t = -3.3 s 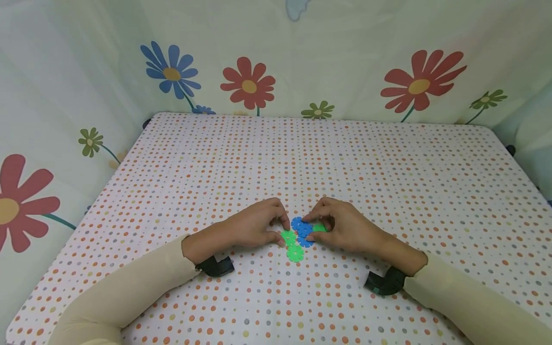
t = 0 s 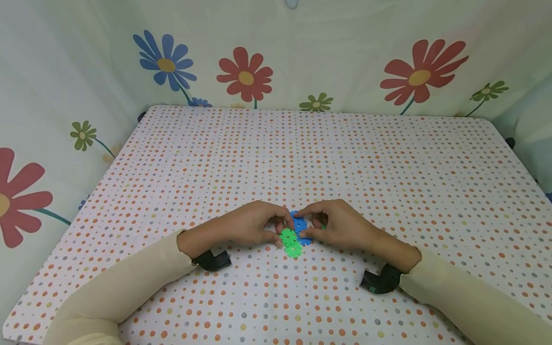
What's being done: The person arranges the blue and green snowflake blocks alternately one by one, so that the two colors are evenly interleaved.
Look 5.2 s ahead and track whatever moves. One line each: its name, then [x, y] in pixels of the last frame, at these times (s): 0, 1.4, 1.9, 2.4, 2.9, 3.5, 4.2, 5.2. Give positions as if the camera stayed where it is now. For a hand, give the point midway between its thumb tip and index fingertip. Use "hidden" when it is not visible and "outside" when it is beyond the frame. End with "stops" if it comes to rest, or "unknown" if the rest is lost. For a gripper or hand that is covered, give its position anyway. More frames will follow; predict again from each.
green snowflake block: [288, 236] hidden [288, 247] [283, 226] [276, 219] [275, 220] [276, 222] [276, 201]
blue snowflake block: [300, 225] [302, 223] [302, 223] [302, 219] [302, 220] [302, 222] [302, 221] [306, 208]
left hand: [300, 239] [306, 253] [303, 251] [300, 230] [293, 222] [291, 224] [292, 224] [290, 200]
right hand: [311, 226] [314, 226] [313, 226] [313, 221] [312, 222] [314, 224] [313, 224] [319, 207]

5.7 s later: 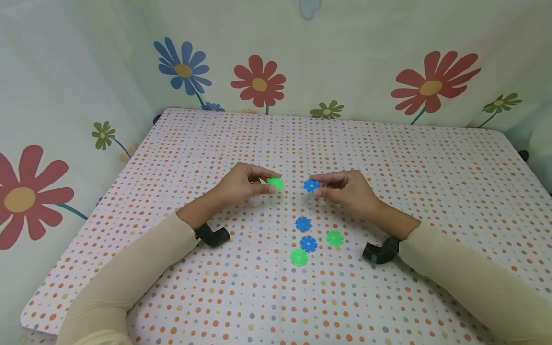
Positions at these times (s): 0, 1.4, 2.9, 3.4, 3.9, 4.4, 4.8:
green snowflake block: [275, 183] [259, 165] [261, 168] stops
blue snowflake block: [311, 185] [276, 161] [274, 168] stops
left hand: [290, 183] [274, 164] stops
right hand: [325, 186] [289, 160] [285, 169] stops

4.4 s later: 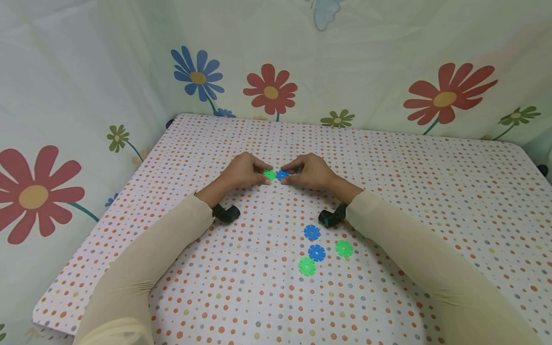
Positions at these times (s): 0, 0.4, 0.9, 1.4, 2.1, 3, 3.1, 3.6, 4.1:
right hand: [294, 175] [294, 174] [295, 174] [295, 175] [295, 175] [294, 175] [294, 175] [294, 172] [304, 167]

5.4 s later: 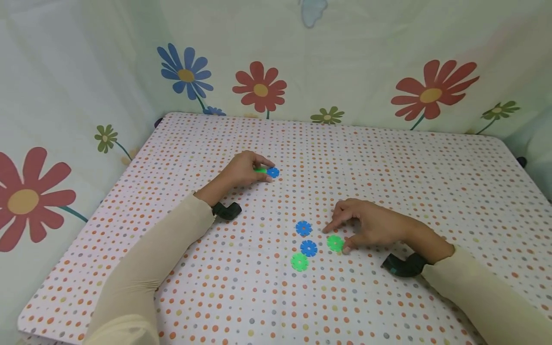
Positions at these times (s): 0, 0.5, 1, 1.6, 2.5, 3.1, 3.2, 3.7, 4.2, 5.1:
green snowflake block: [336, 243] [334, 243] [336, 242] [334, 242] [332, 233] [339, 206] [340, 198] [328, 180] [303, 167] [290, 169]
right hand: [344, 242] [344, 244] [347, 245] [344, 245] [343, 236] [351, 205] [353, 198] [340, 179] [315, 165] [301, 168]

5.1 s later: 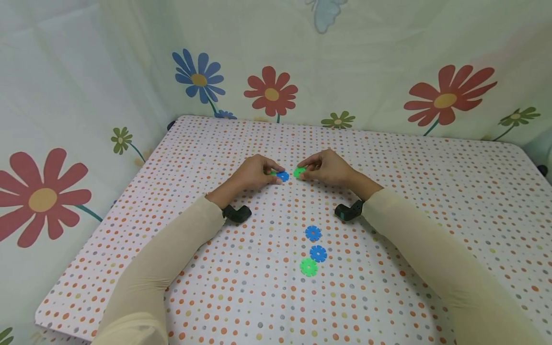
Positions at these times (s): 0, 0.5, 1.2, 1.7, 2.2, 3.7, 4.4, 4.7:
right hand: [311, 172] [310, 174] [309, 176] [308, 178] [308, 177] [307, 177] [312, 193] [318, 218]

